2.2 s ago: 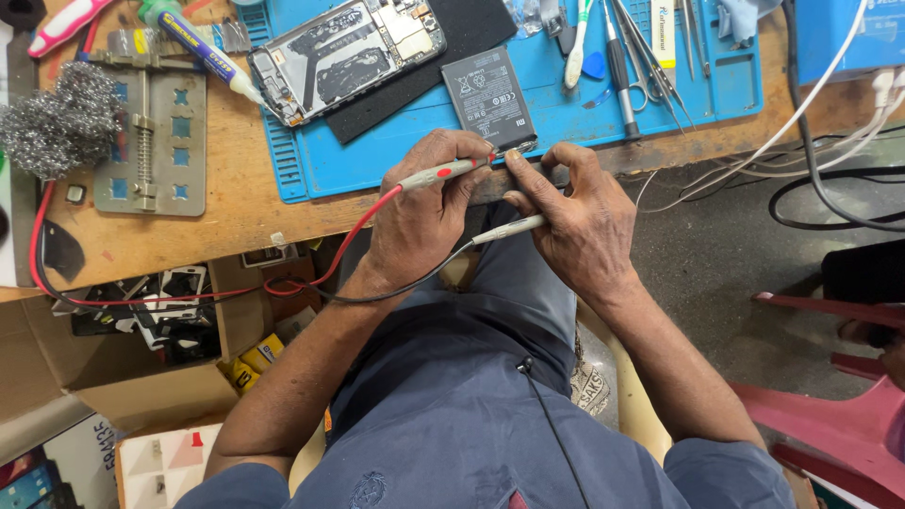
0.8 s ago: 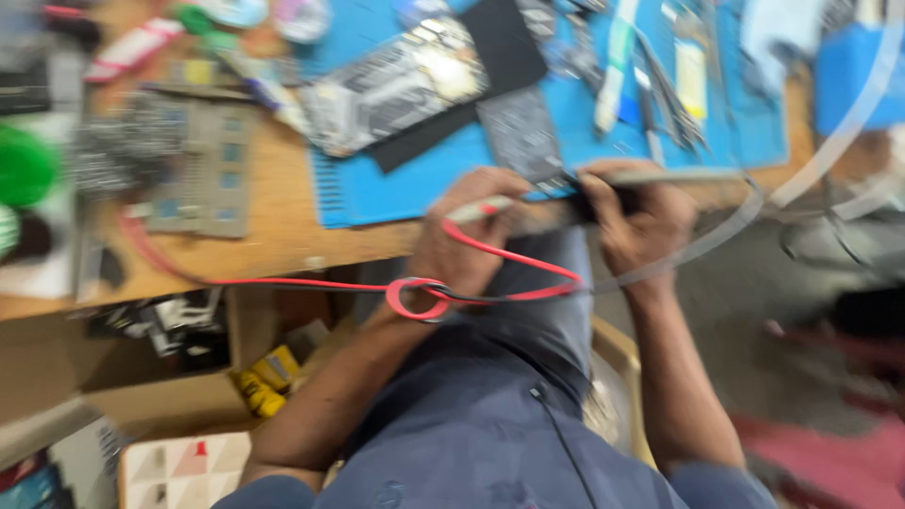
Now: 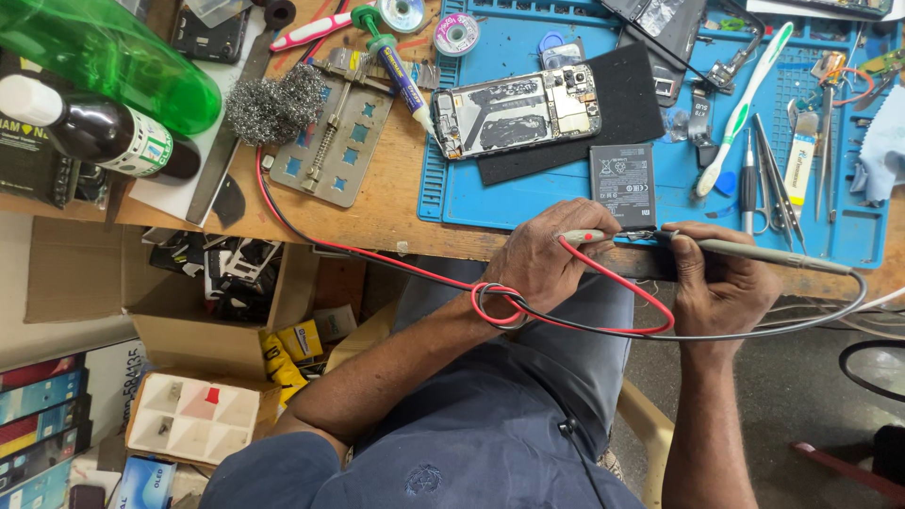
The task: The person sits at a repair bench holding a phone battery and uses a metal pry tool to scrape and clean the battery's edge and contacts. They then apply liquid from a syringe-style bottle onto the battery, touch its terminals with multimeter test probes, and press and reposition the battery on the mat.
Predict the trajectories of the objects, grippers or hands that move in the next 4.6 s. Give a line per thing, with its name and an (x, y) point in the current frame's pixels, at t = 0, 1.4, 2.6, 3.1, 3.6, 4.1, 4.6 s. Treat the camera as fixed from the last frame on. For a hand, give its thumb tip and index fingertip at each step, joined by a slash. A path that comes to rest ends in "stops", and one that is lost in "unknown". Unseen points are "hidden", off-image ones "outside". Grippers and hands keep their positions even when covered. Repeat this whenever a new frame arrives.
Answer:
multimeter probe with red lead: (583, 236) (568, 245) stops
multimeter probe with black lead: (764, 254) (763, 270) stops

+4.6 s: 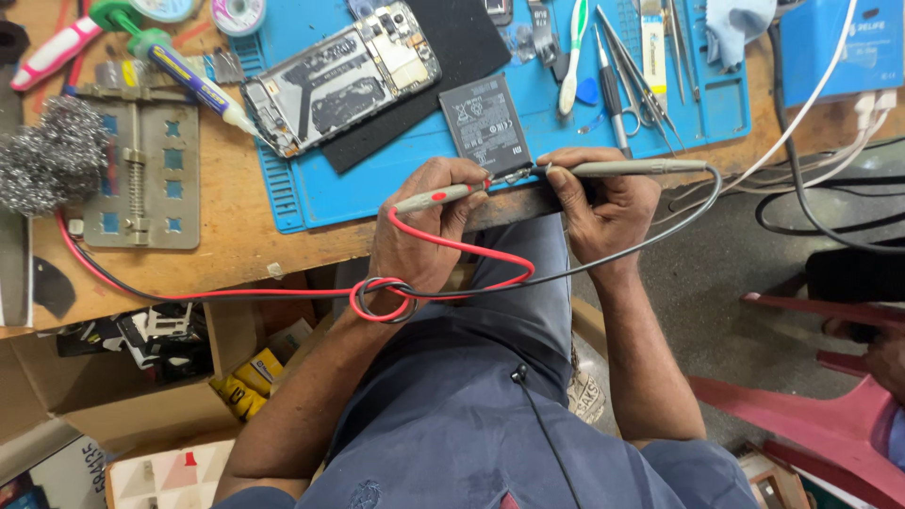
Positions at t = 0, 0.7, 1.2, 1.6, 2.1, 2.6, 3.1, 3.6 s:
black phone battery: (485, 127) (485, 127) (485, 127) (488, 137) (469, 164) (477, 176) (486, 172) (489, 179)
multimeter probe with red lead: (437, 197) (350, 291) (313, 331) hidden hidden hidden hidden hidden
multimeter probe with black lead: (632, 168) (576, 289) (356, 316) hidden hidden hidden hidden hidden
left hand: (485, 193)/(475, 178) (420, 270)/(420, 257) (316, 345)/(324, 315) (338, 384)/(361, 333) (453, 206)/(455, 168) (481, 198)/(492, 173) (478, 159)/(497, 157) (475, 108)/(467, 127)
right hand: (552, 167)/(559, 160) (502, 274)/(506, 255) (492, 196)/(521, 156) (475, 186)/(519, 85) (550, 227)/(627, 116) (506, 206)/(502, 190) (524, 159)/(522, 153) (522, 153)/(520, 149)

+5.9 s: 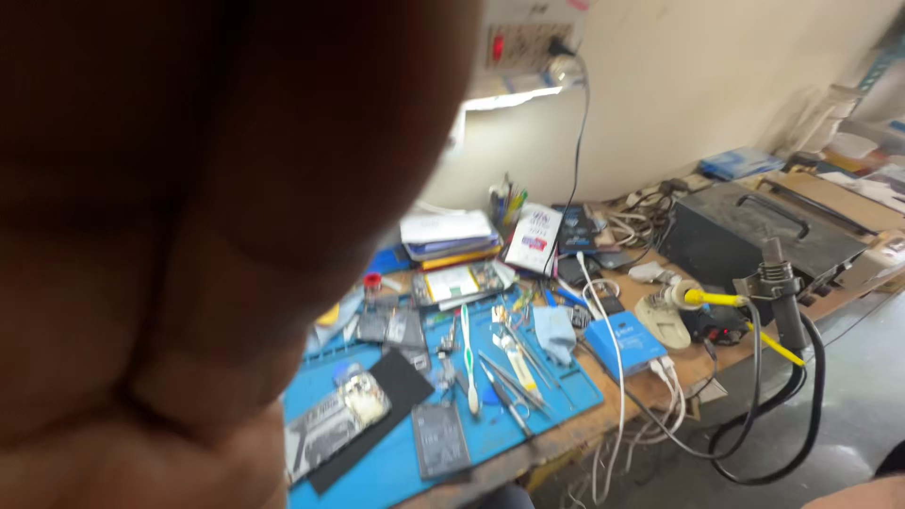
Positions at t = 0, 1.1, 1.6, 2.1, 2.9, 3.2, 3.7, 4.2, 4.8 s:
white screen protector packet: (533, 238) (533, 194) (516, 209) (519, 219) stops
stack of flat white packets: (445, 226) (445, 226) (445, 226) (428, 215) (423, 202) (424, 208) stops
left hand: (345, 143)/(278, 7) (344, 410)/(342, 386) (339, 470)/(317, 415) (361, 491)/(318, 428) (316, 422)/(334, 403) (363, 478)/(323, 410) (323, 423)/(330, 399) (361, 485)/(320, 422) (355, 486)/(316, 426)
right hand: (841, 377)/(825, 354) (517, 215)/(535, 216) (500, 231)/(514, 218) (438, 228)/(435, 216) (439, 202)/(433, 197) (441, 225)/(443, 215) (444, 206)/(442, 204) (445, 231)/(444, 218) (444, 242)/(446, 222)

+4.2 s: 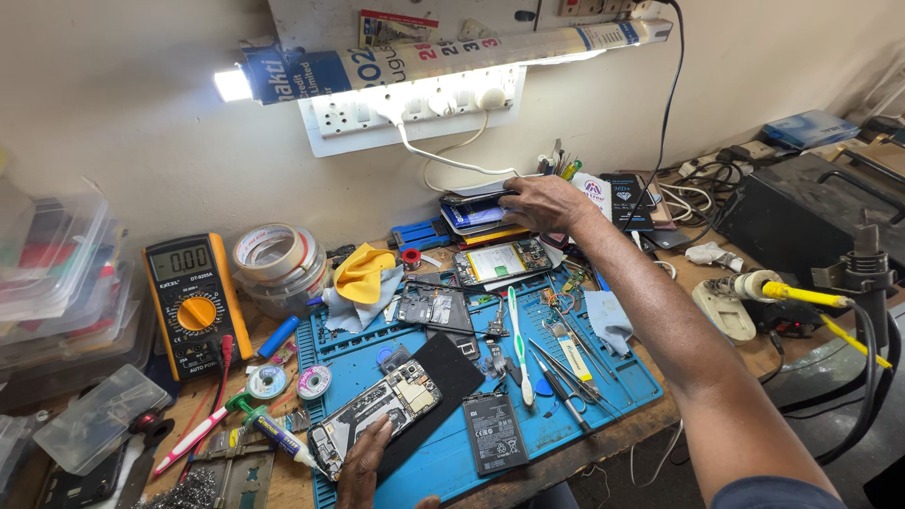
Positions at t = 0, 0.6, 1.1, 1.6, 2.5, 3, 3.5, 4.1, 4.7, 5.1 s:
black phone battery: (495, 431) (495, 431) (495, 431) (495, 431) (495, 431) (495, 431) (495, 431) (495, 431) (519, 450) (519, 461)
stack of flat white packets: (478, 188) (480, 192) (479, 191) (500, 203) (500, 203) (500, 203) hidden hidden hidden hidden
left hand: (434, 488)/(389, 423) (431, 490)/(388, 428) (432, 494)/(387, 430) (431, 503)/(393, 441) (418, 467)/(388, 394) (420, 460)/(376, 388) (419, 462)/(388, 401) (509, 479)/(491, 418) (505, 443)/(495, 406) (511, 446)/(501, 414)
right hand: (509, 218)/(507, 203) (508, 230)/(511, 208) (511, 213)/(511, 203) (509, 260)/(517, 245) (587, 430)/(598, 419) (580, 426)/(589, 413) (578, 421)/(588, 411) (558, 417)/(566, 406) (543, 456)/(542, 419) (560, 418)/(557, 391)

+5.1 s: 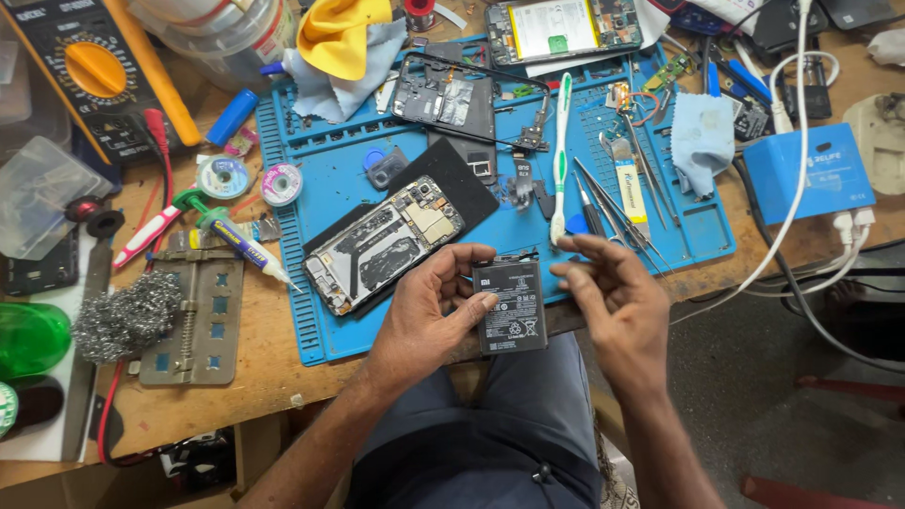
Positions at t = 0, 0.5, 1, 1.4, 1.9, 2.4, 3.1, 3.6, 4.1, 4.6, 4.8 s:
black phone battery: (509, 304) (511, 311) (510, 317) (508, 320) (507, 319) (507, 319) (508, 321) (506, 323) stops
left hand: (497, 300)/(494, 259) (500, 307)/(501, 266) (498, 308)/(504, 266) (500, 313)/(509, 273) (497, 308)/(505, 262) (500, 309)/(506, 265) (501, 314)/(503, 262) (497, 314)/(502, 262) stops
right hand: (570, 276)/(575, 241) (557, 266)/(553, 232) (553, 271)/(552, 237) (556, 283)/(536, 236) (546, 280)/(533, 229) (545, 282)/(536, 231) (554, 292)/(535, 240) (542, 296)/(520, 244) (540, 294)/(518, 254) (530, 297)/(517, 266) (530, 298)/(517, 270)

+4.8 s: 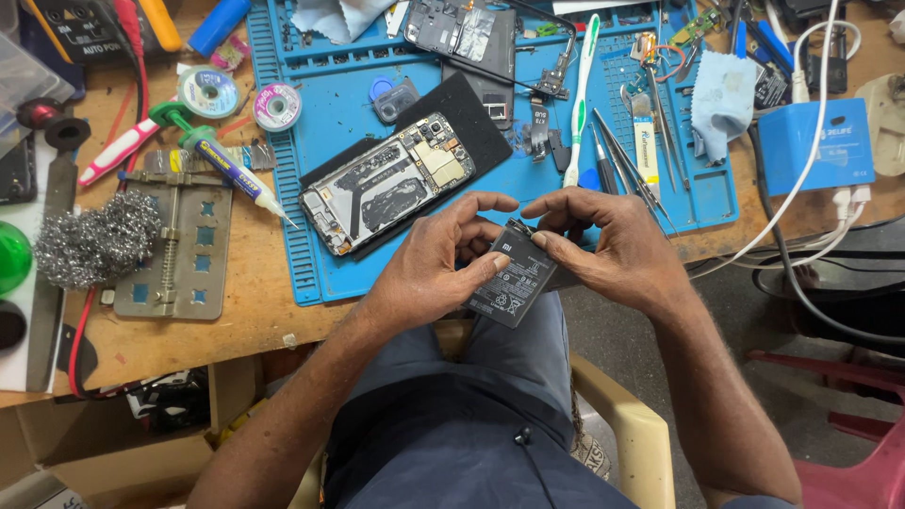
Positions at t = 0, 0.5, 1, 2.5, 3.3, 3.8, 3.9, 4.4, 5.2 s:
black phone battery: (511, 276) (509, 281) (508, 289) (501, 295) (496, 298) (499, 302) (500, 302) (488, 313) (506, 331)
left hand: (505, 261)/(513, 207) (503, 266)/(509, 209) (502, 269)/(510, 211) (495, 278)/(505, 218) (493, 283)/(504, 221) (492, 289)/(500, 229) (490, 289)/(498, 231) (489, 285)/(503, 248) (506, 287)/(506, 285)
right hand: (540, 243)/(529, 214) (540, 245)/(524, 220) (525, 247)/(518, 231) (530, 250)/(519, 229) (523, 253)/(517, 227) (536, 247)/(531, 217) (536, 262)/(533, 224) (523, 287)/(506, 275) (534, 304)/(541, 291)

